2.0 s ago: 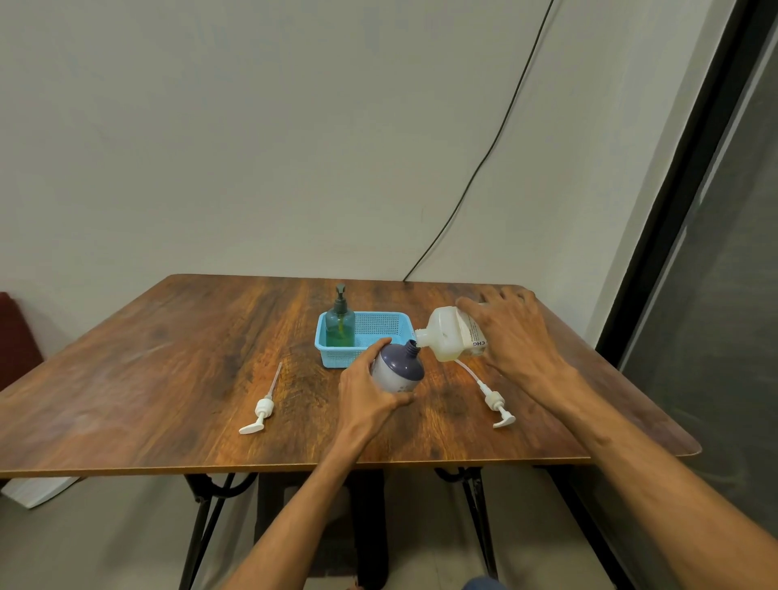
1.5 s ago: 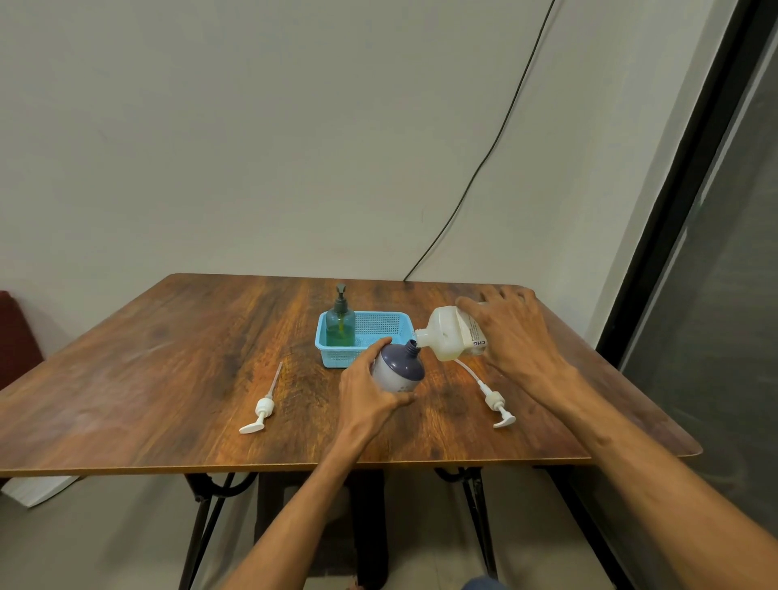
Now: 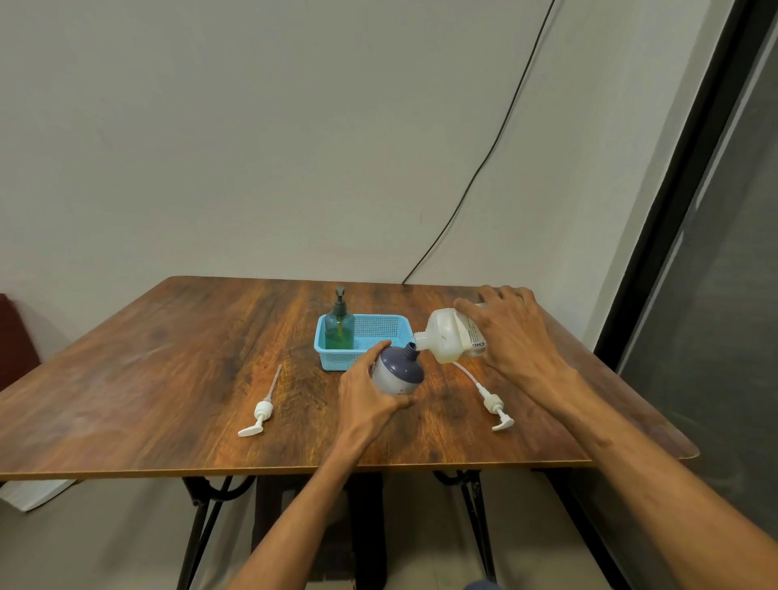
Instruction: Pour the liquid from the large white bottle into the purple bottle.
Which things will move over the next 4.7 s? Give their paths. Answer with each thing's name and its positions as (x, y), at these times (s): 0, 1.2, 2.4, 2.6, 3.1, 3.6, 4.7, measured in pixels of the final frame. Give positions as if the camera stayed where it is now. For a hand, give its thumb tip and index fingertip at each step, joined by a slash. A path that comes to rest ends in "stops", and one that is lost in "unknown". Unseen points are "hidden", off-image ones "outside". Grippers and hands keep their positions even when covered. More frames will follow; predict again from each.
large white bottle: (456, 333) (454, 331) (453, 328) (451, 329) (450, 327) (448, 325) (443, 323)
right hand: (461, 351)/(456, 302) (468, 342)/(454, 297) (468, 335)/(451, 295) (464, 338)/(450, 296) (465, 337)/(453, 298) (463, 339)/(449, 297) (471, 332)/(447, 296)

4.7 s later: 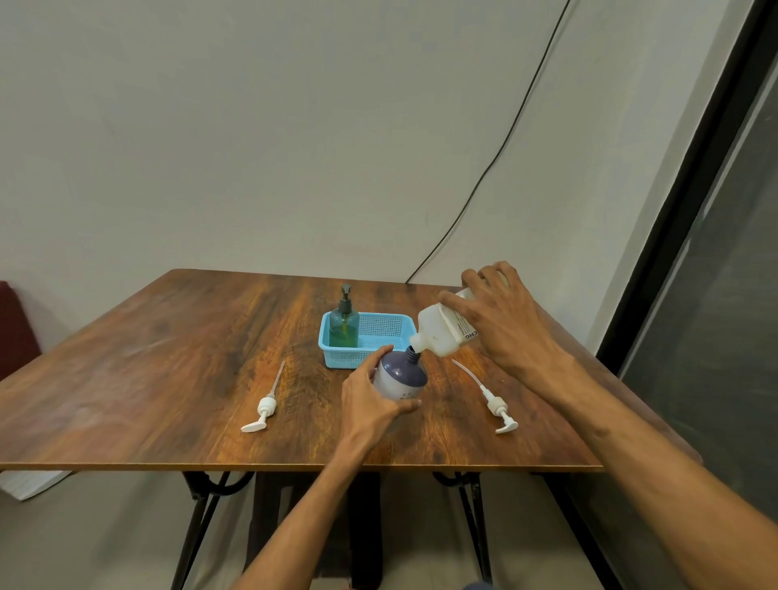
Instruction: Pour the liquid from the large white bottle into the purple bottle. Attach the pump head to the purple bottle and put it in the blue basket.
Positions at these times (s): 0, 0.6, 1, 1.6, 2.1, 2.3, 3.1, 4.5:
large white bottle: (447, 326) (444, 327) (443, 327) (451, 342) (458, 372) (457, 380) stops
purple bottle: (399, 377) (397, 378) (397, 379) (394, 377) (387, 381) (387, 382) stops
white pump head: (266, 406) (266, 406) (266, 406) (266, 406) (266, 406) (266, 406) (266, 406) (286, 378)
left hand: (423, 400)/(385, 350) (422, 402)/(385, 353) (422, 402)/(385, 355) (418, 397)/(382, 351) (411, 393)/(374, 352) (410, 394)/(374, 353) (398, 401)/(355, 351) (296, 383)/(289, 368)
right hand: (476, 335)/(452, 299) (476, 327)/(449, 302) (474, 329)/(447, 299) (464, 365)/(460, 314) (431, 386)/(471, 356) (430, 389)/(470, 361) (441, 381)/(496, 356) (361, 403)/(399, 373)

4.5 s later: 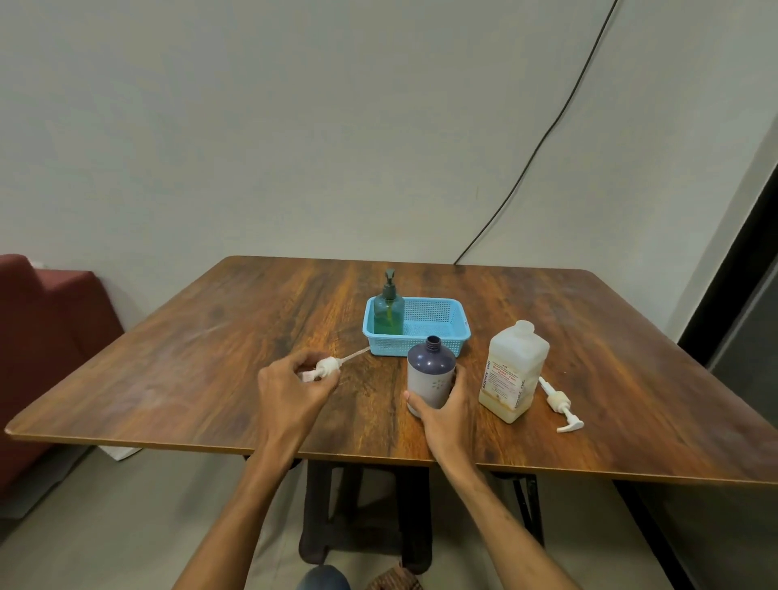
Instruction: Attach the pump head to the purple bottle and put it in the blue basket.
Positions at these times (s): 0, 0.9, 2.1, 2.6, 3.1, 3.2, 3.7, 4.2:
white pump head: (328, 366) (394, 285) (433, 333) stops
left hand: (338, 372)/(331, 356) (404, 290)/(391, 292) (444, 344)/(429, 341) (454, 343)/(426, 323) (436, 336)/(432, 325) (438, 338)/(430, 325) (443, 341)/(432, 334) (447, 335)/(424, 320)

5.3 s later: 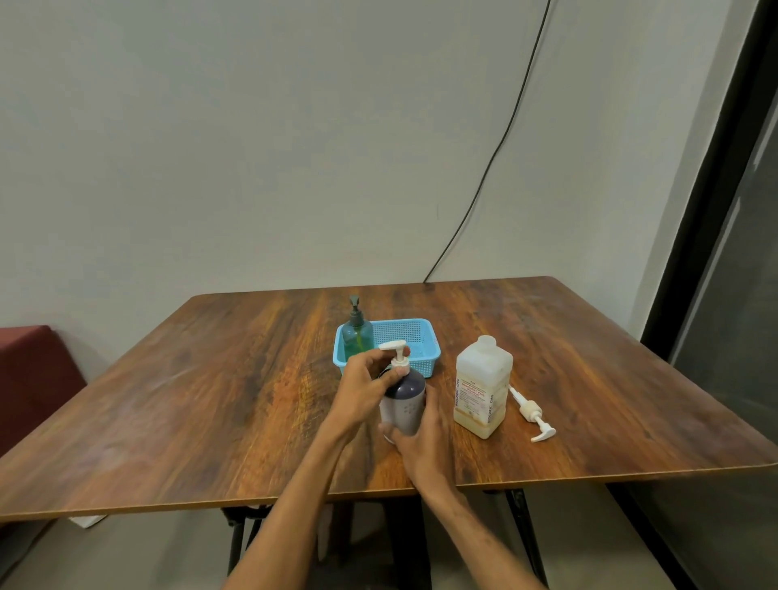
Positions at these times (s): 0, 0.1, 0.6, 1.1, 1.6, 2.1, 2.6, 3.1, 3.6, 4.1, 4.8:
purple bottle: (404, 403) (405, 403) (406, 404) (405, 403) (407, 403) (407, 404) (407, 404) (403, 390) (408, 323) (407, 336) (410, 341)
white pump head: (400, 360) (400, 359) (402, 361) (402, 360) (402, 360) (402, 362) (403, 363) (401, 353) (408, 288) (407, 307) (409, 310)
left hand: (405, 368)/(404, 351) (409, 363)/(397, 346) (406, 364)/(406, 349) (406, 366)/(408, 355) (412, 367)/(405, 352) (411, 368)/(399, 352) (412, 377)/(400, 351) (364, 365)/(357, 329) (342, 339)/(343, 317) (336, 335)/(336, 323) (337, 338)/(328, 328)
right hand: (378, 423)/(417, 383) (377, 422)/(417, 382) (380, 425)/(418, 382) (381, 423)/(419, 383) (382, 422)/(418, 380) (382, 424)/(417, 381) (381, 426)/(418, 384) (374, 400)/(414, 364) (384, 330)/(417, 304) (383, 346)/(413, 323) (410, 337)/(441, 311)

